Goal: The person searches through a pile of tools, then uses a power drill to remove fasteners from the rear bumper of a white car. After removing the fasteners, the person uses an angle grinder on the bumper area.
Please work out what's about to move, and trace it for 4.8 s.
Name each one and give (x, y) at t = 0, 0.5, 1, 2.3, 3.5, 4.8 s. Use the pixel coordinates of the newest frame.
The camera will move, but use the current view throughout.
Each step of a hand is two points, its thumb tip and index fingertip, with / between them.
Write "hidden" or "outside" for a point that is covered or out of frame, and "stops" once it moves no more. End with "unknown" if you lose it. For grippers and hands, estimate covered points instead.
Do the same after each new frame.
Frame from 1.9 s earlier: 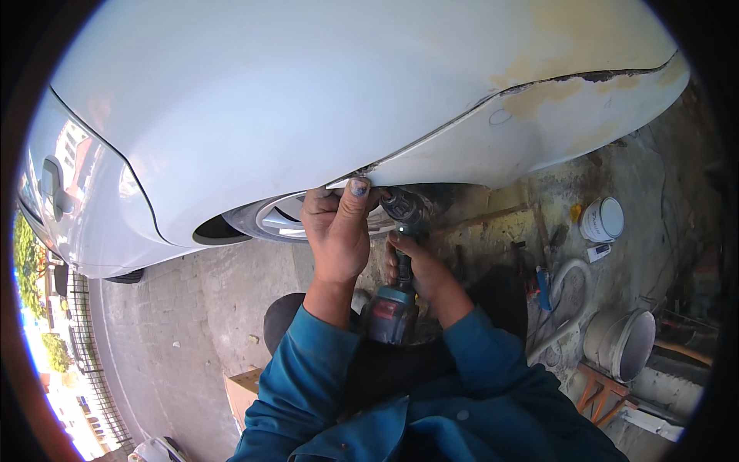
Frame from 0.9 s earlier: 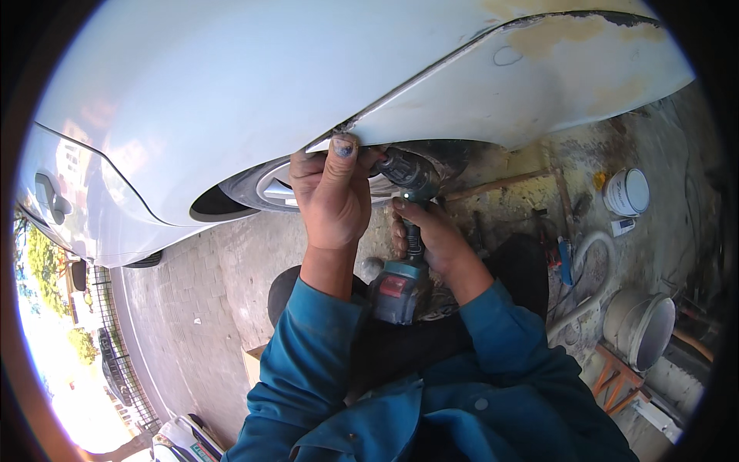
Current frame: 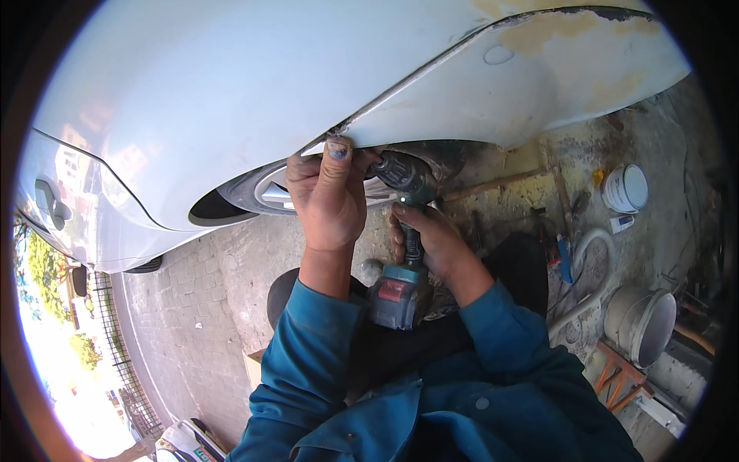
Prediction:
left hand: (328, 146)/(331, 123) (330, 150)/(332, 127) (332, 149)/(333, 125) (335, 148)/(337, 130) (334, 143)/(338, 124) (347, 151)/(361, 146)
right hand: (394, 207)/(393, 218) (392, 209)/(392, 216) (401, 206)/(393, 215) (396, 213)/(399, 227) (400, 229)/(394, 236) (392, 227)/(398, 246)

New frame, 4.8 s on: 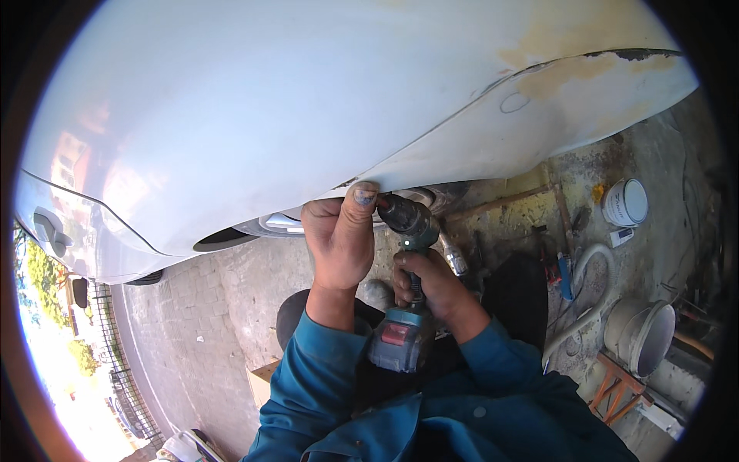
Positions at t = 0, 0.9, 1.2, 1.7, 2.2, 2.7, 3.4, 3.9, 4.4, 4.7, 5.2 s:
teal cordless drill: (413, 277) (413, 273) (418, 267) (417, 267) (420, 267) (420, 267) (420, 263) (416, 256) stops
left hand: (354, 191)/(368, 184) (349, 186)/(368, 179) (347, 183)/(369, 172) (345, 182)/(364, 177) (349, 180)/(366, 174) (343, 184)/(364, 169) (350, 185)/(369, 179) (342, 192)/(363, 175) (338, 191)/(359, 169) stops
right hand: (397, 259)/(403, 276) (408, 247)/(399, 263) (437, 238)/(403, 254) (433, 238)/(404, 258) (437, 238)/(400, 253) (439, 244)/(397, 250) (424, 270)/(404, 267) (423, 261)/(404, 266) (420, 262)/(400, 263) (422, 262)/(395, 250) (422, 268)/(404, 261)

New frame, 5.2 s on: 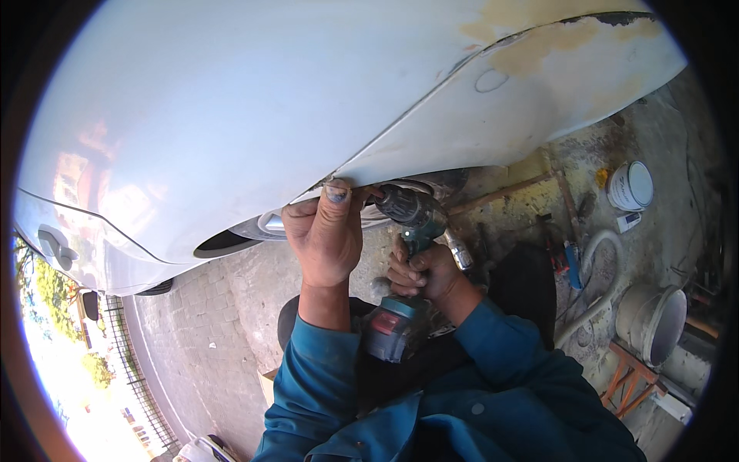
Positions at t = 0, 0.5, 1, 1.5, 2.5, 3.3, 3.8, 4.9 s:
left hand: (324, 191)/(343, 167) (325, 196)/(345, 168) (321, 189)/(343, 169) (320, 178)/(327, 168) (323, 175)/(328, 163) (309, 192)/(332, 172) (303, 199)/(318, 177) (298, 205)/(311, 179)

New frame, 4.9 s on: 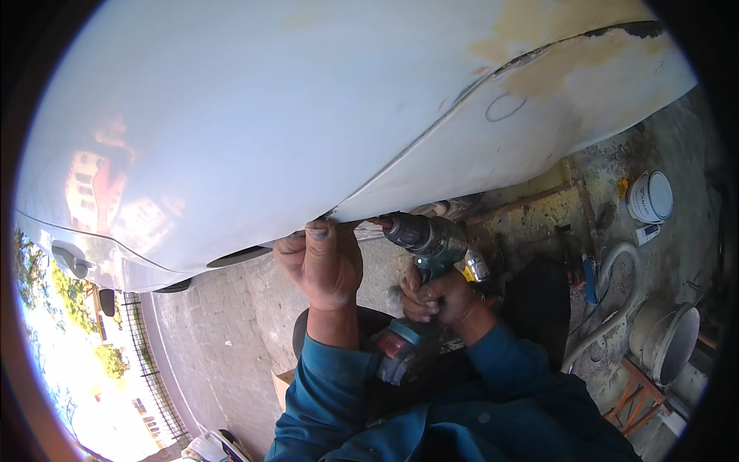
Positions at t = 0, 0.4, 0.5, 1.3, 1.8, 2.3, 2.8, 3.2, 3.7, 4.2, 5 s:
teal cordless drill: (430, 270) (429, 269) (429, 269) (427, 269) (426, 268) (419, 268) (418, 268) (419, 269) (420, 270) (415, 279) (415, 282)
left hand: (305, 229)/(317, 203) (303, 232)/(311, 205) (302, 234)/(311, 209) (300, 238)/(299, 210) (290, 245)/(294, 210) (273, 245)/(289, 210) (281, 237)/(295, 208) (277, 237)/(296, 208) (311, 243)/(330, 198) (440, 260)/(434, 213) (434, 261)/(434, 236)
right hand: (427, 295)/(416, 288) (427, 295)/(416, 286) (427, 294)/(416, 286) (425, 294)/(414, 285) (421, 293)/(413, 286) (418, 294)/(409, 286) (416, 293)/(407, 285) (416, 294)/(406, 286) (418, 292)/(402, 284) (419, 289)/(408, 289) (410, 300)/(404, 300)

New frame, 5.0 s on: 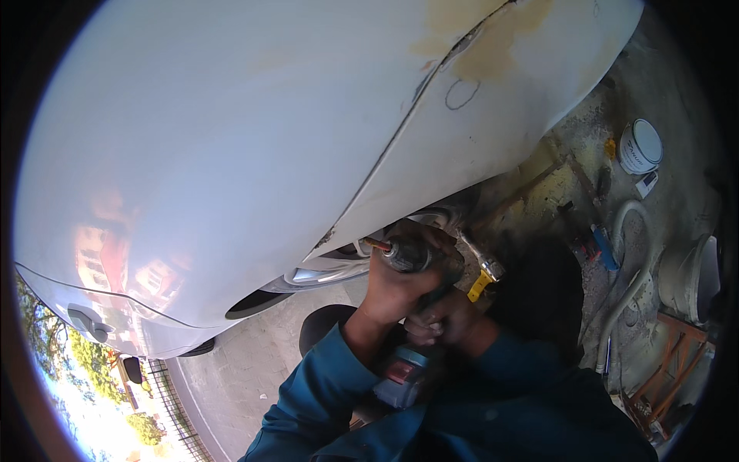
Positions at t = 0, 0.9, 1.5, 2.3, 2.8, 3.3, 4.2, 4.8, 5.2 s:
teal cordless drill: (430, 295) (434, 293) (434, 289) (428, 285) (425, 274) (425, 271) (421, 271) stops
left hand: (442, 269)/(436, 244) (439, 269)/(437, 243) (439, 267)/(433, 239) (349, 273)/(316, 227) (353, 245)/(333, 232) (358, 247)/(334, 231) (356, 247)/(332, 232) (353, 243)/(343, 233) (349, 243)/(340, 231)
right hand: (429, 313)/(423, 315) (430, 313)/(434, 319) (424, 312)/(417, 308) (434, 301)/(414, 297) (432, 290)/(422, 290) (431, 289)/(425, 288) (420, 287)/(416, 287) (423, 286)/(412, 285) (424, 282)/(407, 282)

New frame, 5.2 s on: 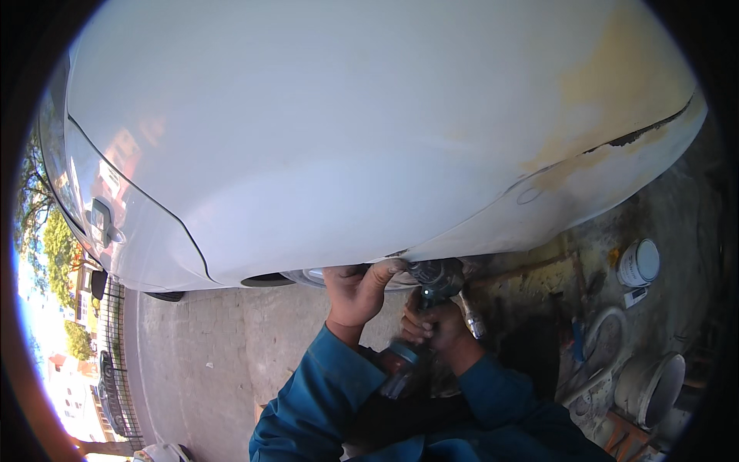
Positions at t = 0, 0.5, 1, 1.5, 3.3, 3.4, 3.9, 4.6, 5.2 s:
teal cordless drill: (428, 301) (466, 328) (585, 361) (576, 372) hidden hidden hidden hidden hidden
left hand: (398, 260)/(389, 248) (401, 233)/(387, 213) (407, 226)/(389, 182) (388, 224)/(384, 187) (364, 220)/(384, 190) (356, 218)/(377, 189) (361, 218)/(381, 191) (368, 219)/(381, 190) (366, 217)/(375, 185)
right hand: (429, 313)/(414, 309) (463, 329)/(454, 331) (598, 353)/(590, 349) (571, 375)/(573, 371) (601, 140)/(654, 114) (603, 149)/(655, 114) (604, 160)/(645, 114) (591, 171)/(640, 120) (586, 183)/(636, 122)

